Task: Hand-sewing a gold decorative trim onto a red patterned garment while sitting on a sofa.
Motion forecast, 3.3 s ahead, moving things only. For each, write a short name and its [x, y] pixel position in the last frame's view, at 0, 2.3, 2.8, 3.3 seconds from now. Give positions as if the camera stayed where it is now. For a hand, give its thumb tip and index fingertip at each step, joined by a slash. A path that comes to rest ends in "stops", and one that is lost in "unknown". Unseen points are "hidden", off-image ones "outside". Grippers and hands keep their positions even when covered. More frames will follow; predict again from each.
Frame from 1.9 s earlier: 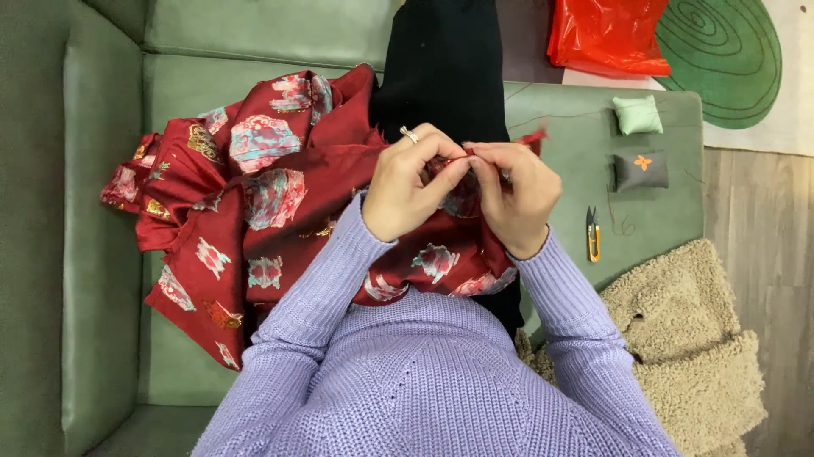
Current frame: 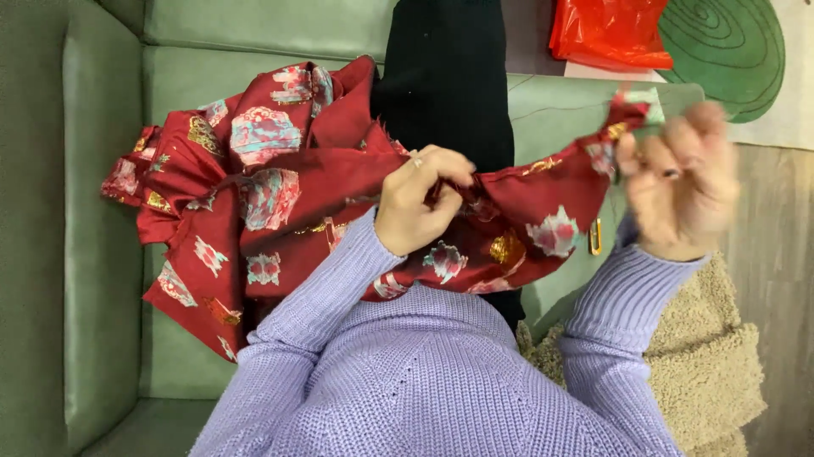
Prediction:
red patterned garment: [324, 206] [324, 203] [323, 201] [347, 207]
sewing needle with thread: [693, 121] hidden [774, 230] [605, 141]
left hand: [454, 184]/[462, 184] [413, 153]/[418, 130] [427, 152]/[431, 140] [382, 143]/[393, 115]

